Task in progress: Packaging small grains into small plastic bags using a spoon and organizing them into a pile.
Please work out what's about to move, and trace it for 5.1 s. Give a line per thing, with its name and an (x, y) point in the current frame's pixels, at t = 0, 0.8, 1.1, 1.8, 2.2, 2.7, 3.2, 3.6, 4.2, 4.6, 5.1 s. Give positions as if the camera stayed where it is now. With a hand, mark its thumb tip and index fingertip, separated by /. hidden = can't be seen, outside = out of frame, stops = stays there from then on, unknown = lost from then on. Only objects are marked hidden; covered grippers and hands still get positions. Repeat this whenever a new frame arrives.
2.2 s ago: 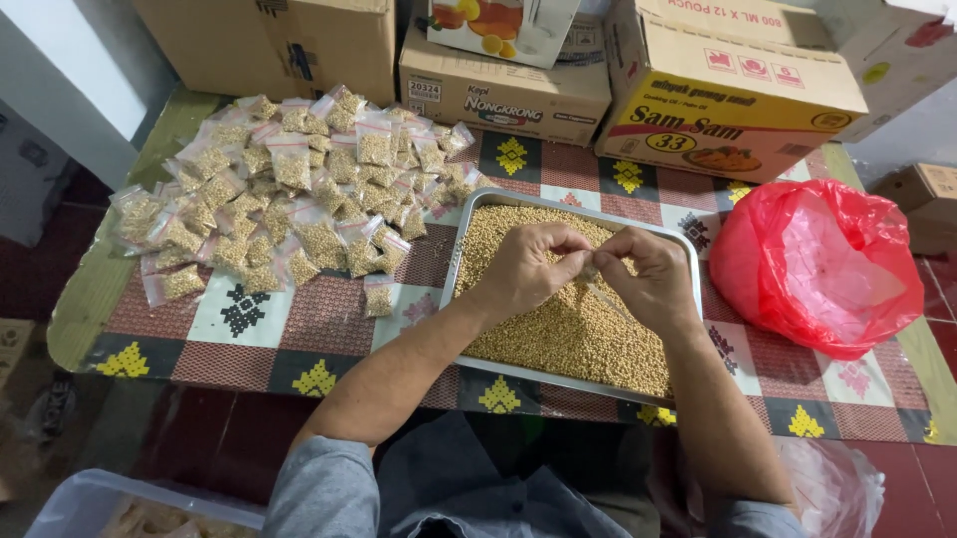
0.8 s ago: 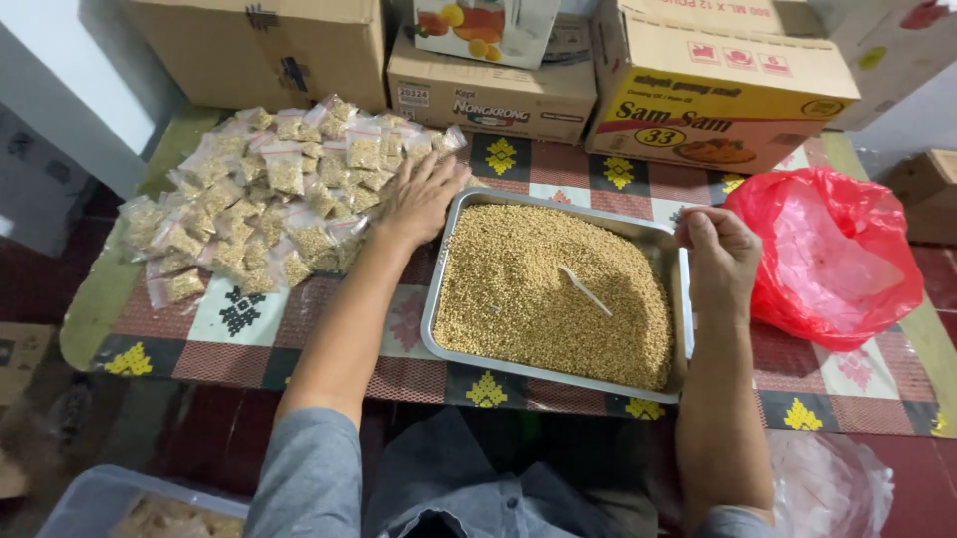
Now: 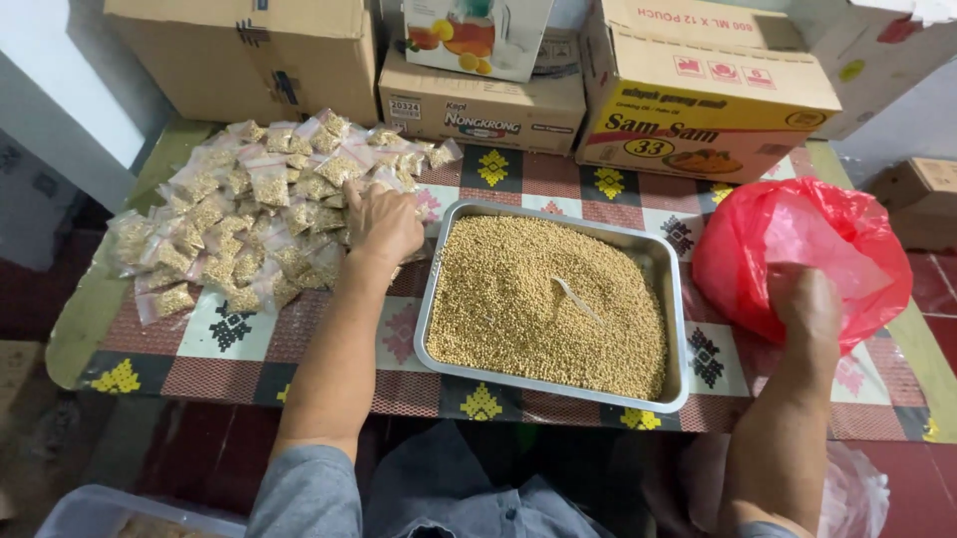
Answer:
white plastic spoon: (576, 299) (576, 299) (576, 299) (576, 299) (576, 299) (576, 299) (576, 299) (563, 286) (575, 268) (603, 241) (585, 230)
small clear zip bag: hidden (691, 216) (631, 232) (612, 223) (611, 228) (595, 206) (571, 204) (495, 236) (498, 246) (514, 256) (525, 254)
left hand: (406, 222)/(412, 215) (529, 190)/(531, 205) (629, 236)/(610, 247) (614, 208)/(607, 223) (615, 213)/(606, 256) (624, 220)/(603, 176) (588, 213)/(581, 187) (512, 244)/(506, 227) (517, 256)/(513, 237) (530, 271)/(526, 249) (541, 269)/(527, 247)
right hand: (781, 270)/(763, 268) (687, 195)/(690, 177) (630, 212)/(634, 192) (629, 214)/(617, 204) (609, 246)/(605, 233) (621, 213)/(595, 208) (618, 210)/(607, 190) (581, 318)/(558, 304) (599, 247)/(590, 252) (637, 223)/(626, 225) (600, 210)/(596, 211)

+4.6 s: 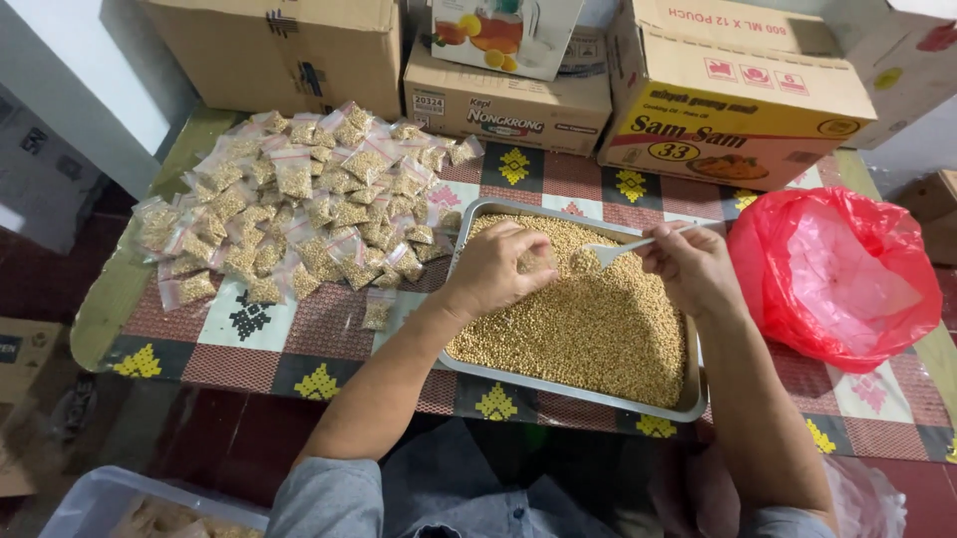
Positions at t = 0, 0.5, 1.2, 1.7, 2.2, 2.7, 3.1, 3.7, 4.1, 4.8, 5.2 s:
white plastic spoon: (624, 248) (606, 237) (601, 278) (616, 241) (583, 284) hidden hidden hidden hidden hidden hidden
small clear zip bag: (535, 260) (547, 258) (541, 254) (546, 259) (543, 256) (552, 269) (562, 264) (563, 277) stops
left hand: (551, 276)/(548, 253) (563, 274)/(549, 251) (557, 264)/(548, 242) (568, 275)/(553, 254) (559, 266)/(556, 253) (574, 278)/(560, 254) (565, 272)/(561, 257) (567, 271)/(563, 267) (561, 274)/(562, 272) (558, 275)/(561, 275) (554, 273)/(558, 273)
right hand: (662, 232)/(650, 233) (628, 218)/(624, 219) (632, 254)/(621, 261) (658, 222)/(649, 228) (599, 281)/(592, 288) (563, 281)/(565, 264) (573, 260)/(568, 263) (564, 265)/(560, 265) (560, 269)/(553, 270) stops

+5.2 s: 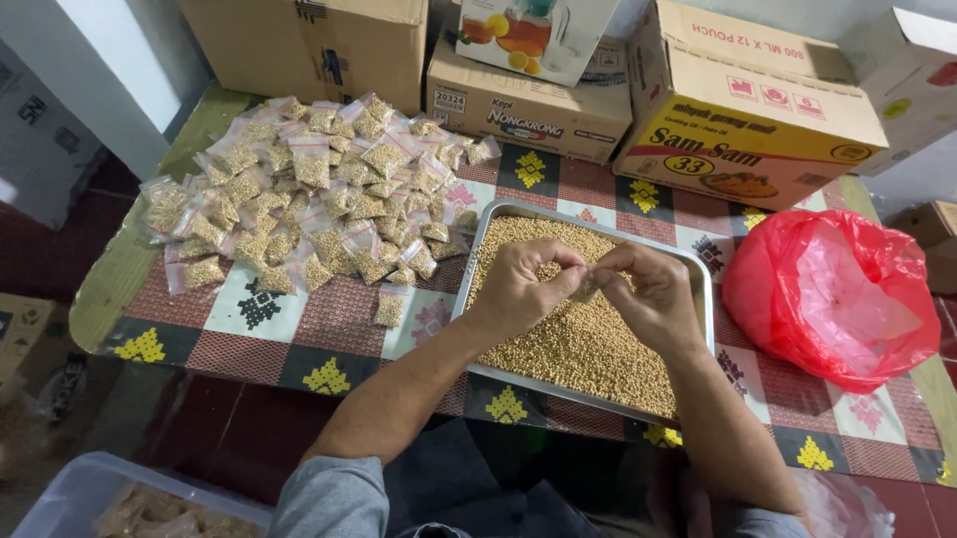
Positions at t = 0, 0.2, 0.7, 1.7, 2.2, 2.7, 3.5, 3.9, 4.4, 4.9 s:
small clear zip bag: hidden hidden hidden (720, 275) (605, 337) (579, 358) (567, 347) (559, 352) (565, 336) (559, 337)
left hand: (581, 276)/(586, 276) (584, 279)/(588, 281) (393, 196)/(396, 212) (601, 278)/(603, 280) (588, 328)/(590, 333) (560, 339)/(566, 343) (569, 324)/(567, 348) (561, 320)/(564, 334) (580, 360)/(581, 307) (580, 363)/(573, 309)
right hand: (590, 276)/(586, 277) (588, 276)/(589, 280) (856, 300)/(827, 289) (712, 288)/(695, 300) (622, 344)/(606, 310) (587, 365)/(587, 367) (584, 358)/(570, 346) (572, 356)/(572, 348) (584, 343)/(572, 345) (576, 344)/(563, 342)

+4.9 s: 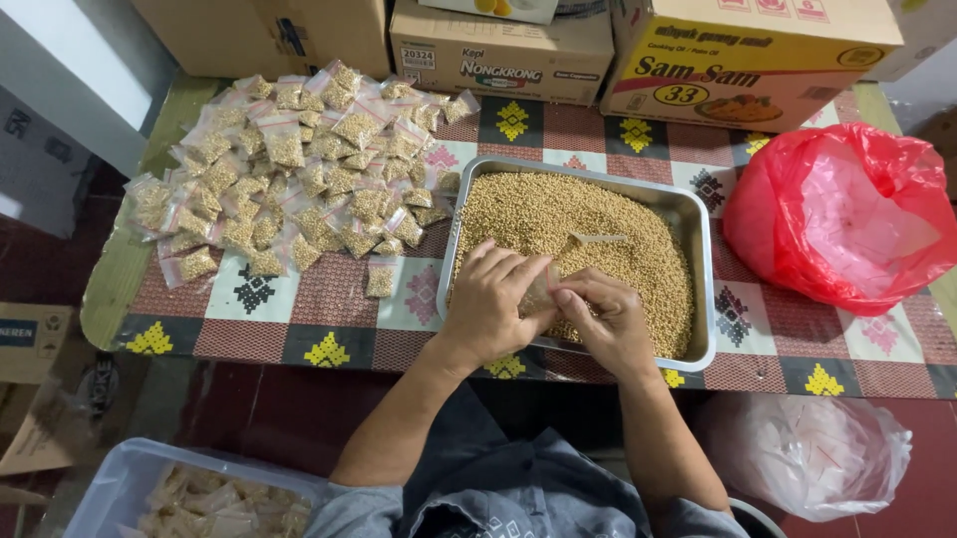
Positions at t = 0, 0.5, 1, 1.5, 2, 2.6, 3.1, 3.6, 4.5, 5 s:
white plastic spoon: (598, 238) (599, 234) (593, 269) (650, 248) (641, 247) (611, 230) (652, 236) (607, 255) (634, 249) (634, 249)
small clear zip bag: (541, 290) (522, 211) (523, 220) (534, 230) (546, 244) (553, 243) (545, 236) (562, 241) (550, 258) (545, 259)
left hand: (566, 313)/(553, 259) (535, 222)/(539, 191) (538, 227)/(538, 200) (545, 243)/(546, 218) (556, 259)/(559, 233) (561, 262)/(558, 234) (556, 251)/(558, 217) (583, 261)/(570, 228) (555, 255)/(554, 251) (551, 253)/(553, 251)
right hand: (558, 294)/(545, 294) (603, 247)/(600, 217) (620, 266)/(613, 268) (693, 232)/(681, 237) (680, 231)/(666, 233) (650, 218)/(640, 217) (682, 228)/(678, 232) (604, 262)/(604, 240) (549, 252)/(546, 249) (551, 251)/(548, 249)

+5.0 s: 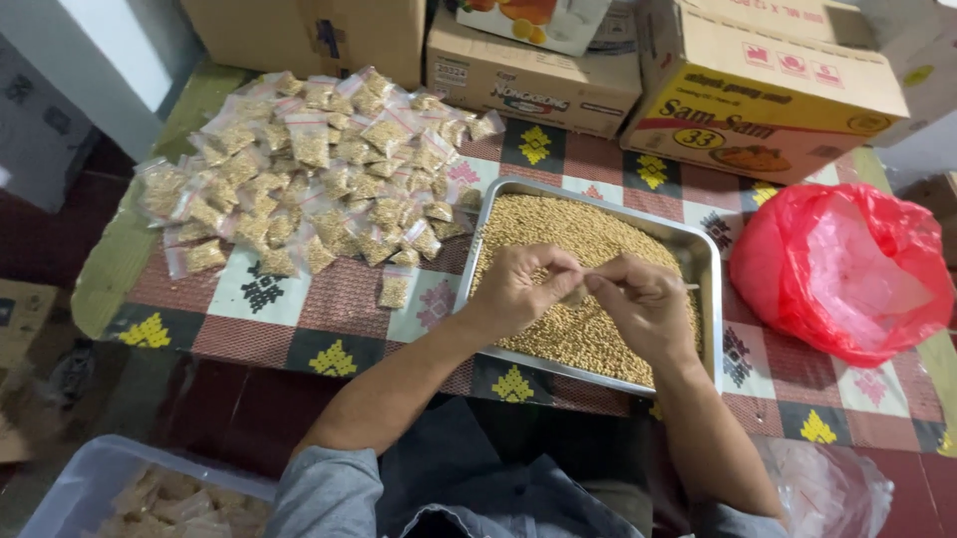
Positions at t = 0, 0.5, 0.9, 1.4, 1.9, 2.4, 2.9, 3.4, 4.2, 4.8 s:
small clear zip bag: hidden hidden hidden (906, 246) (661, 276) (597, 254) (624, 222) (684, 199) (662, 216) (656, 200)
small clear zip bag: hidden hidden hidden (942, 237) (694, 238) (800, 232) hidden hidden hidden hidden
left hand: (585, 283)/(587, 282) (410, 158)/(379, 136) (453, 183)/(438, 164) (498, 195)/(499, 187) (634, 289)/(632, 272) (573, 268)/(572, 267) (601, 213)/(621, 204) (691, 213)/(681, 189) (661, 183)/(663, 212) (679, 236)/(670, 157)
right hand: (583, 281)/(581, 279) (849, 249)/(832, 249) (833, 295)/(818, 302) (900, 277)/(882, 277) (686, 279)/(675, 300) (805, 257)/(792, 284) (791, 244)/(795, 235) (688, 205)/(710, 227) (690, 221)/(689, 205) (683, 219)/(662, 207)

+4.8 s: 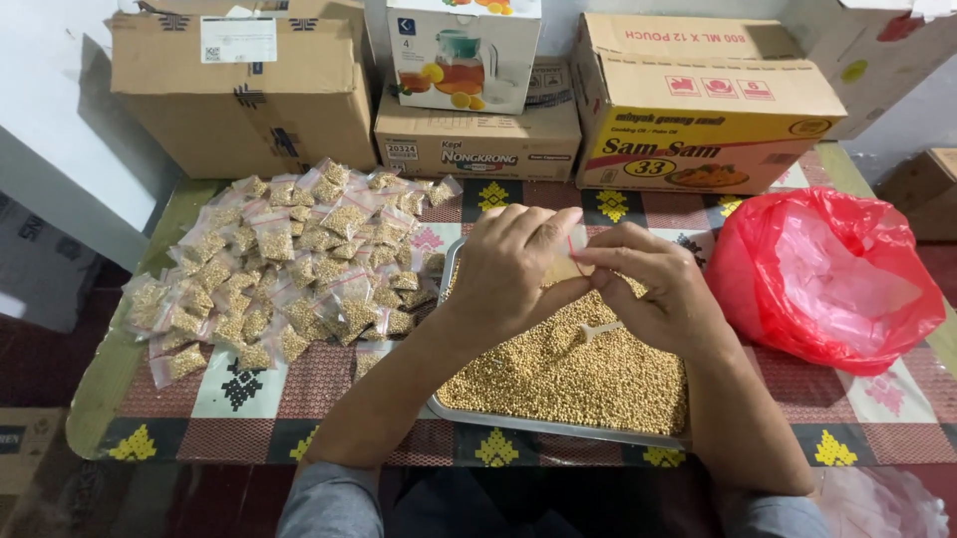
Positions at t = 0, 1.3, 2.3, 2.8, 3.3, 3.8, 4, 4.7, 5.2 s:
white plastic spoon: (601, 329) (634, 298) (574, 303) (609, 292) (626, 293) (618, 307) (570, 330) hidden hidden
small clear zip bag: (568, 257) (521, 295) (535, 311) (535, 302) (536, 308) (529, 300) (531, 306) (544, 328) (543, 314)
left hand: (600, 287)/(576, 213) (537, 312)/(526, 284) (553, 320)/(530, 309) (548, 315)/(534, 285) (551, 326)/(540, 295) (551, 319)/(543, 287) (549, 322)/(547, 293) (554, 346)/(565, 325) (537, 304)/(537, 299)
right hand: (594, 273)/(572, 264) (672, 279)/(660, 277) (599, 293)/(594, 287) (656, 274)/(646, 272) (674, 275)/(662, 275) (660, 298)/(658, 302) (601, 336)/(584, 335) (560, 332)/(551, 330) (564, 312)/(557, 299)

